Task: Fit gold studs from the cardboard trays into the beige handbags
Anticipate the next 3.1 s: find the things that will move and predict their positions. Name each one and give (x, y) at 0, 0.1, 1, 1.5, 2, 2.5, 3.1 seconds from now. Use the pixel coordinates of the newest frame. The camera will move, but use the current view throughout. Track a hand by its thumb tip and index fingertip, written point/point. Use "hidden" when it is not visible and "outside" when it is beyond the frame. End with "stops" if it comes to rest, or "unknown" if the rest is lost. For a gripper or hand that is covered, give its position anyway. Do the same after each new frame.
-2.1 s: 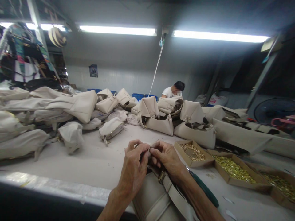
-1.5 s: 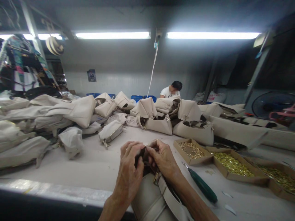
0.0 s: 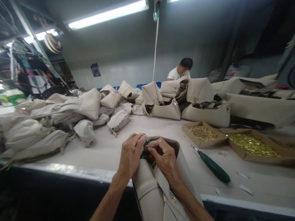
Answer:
beige handbag with strap and gold clasp: (159, 184) (158, 182) (157, 176) (156, 184) (139, 174) (132, 193) (113, 204)
left hand: (143, 136)/(147, 136) (144, 137)/(148, 136) (147, 137)/(151, 135) (147, 143)/(148, 134) (153, 125)/(156, 118) (156, 142)/(149, 157) (137, 142)/(129, 150)
right hand: (149, 147)/(149, 149) (149, 146)/(149, 149) (150, 143)/(153, 147) (153, 145)/(153, 145) (165, 147)/(171, 133) (157, 167)/(155, 147) (137, 172)/(141, 146)

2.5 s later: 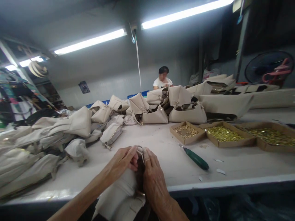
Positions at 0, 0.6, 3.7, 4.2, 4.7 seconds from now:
beige handbag with strap and gold clasp: (125, 193) (109, 208) hidden hidden (144, 167)
left hand: (139, 145)/(137, 159) (126, 149)/(119, 157) unknown
right hand: (147, 168)/(143, 150) (130, 176)/(131, 152) (185, 133)/(187, 132) (184, 134)/(186, 132) (174, 141)/(173, 142)

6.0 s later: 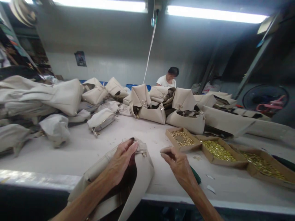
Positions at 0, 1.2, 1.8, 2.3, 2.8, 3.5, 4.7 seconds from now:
beige handbag with strap and gold clasp: (118, 181) (111, 186) (114, 182) (115, 186) (112, 186) (111, 189) (116, 185)
small gold stud: (161, 153) (141, 147) (138, 144) (139, 144) hidden hidden hidden
right hand: (162, 154)/(160, 156) (143, 148)/(143, 153) (140, 144)/(142, 146) (140, 145)/(142, 149) (141, 145)/(144, 147) (142, 144)/(146, 149) (144, 146)/(148, 153)

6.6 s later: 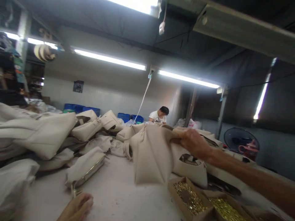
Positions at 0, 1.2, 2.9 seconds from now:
beige handbag with flap: hidden (137, 136) (150, 127)
left hand: (94, 196)/(93, 204) (107, 194)/(105, 201) (108, 184)/(104, 175)
right hand: (173, 140)/(178, 140) (125, 149)/(128, 149) (154, 122)/(154, 123)

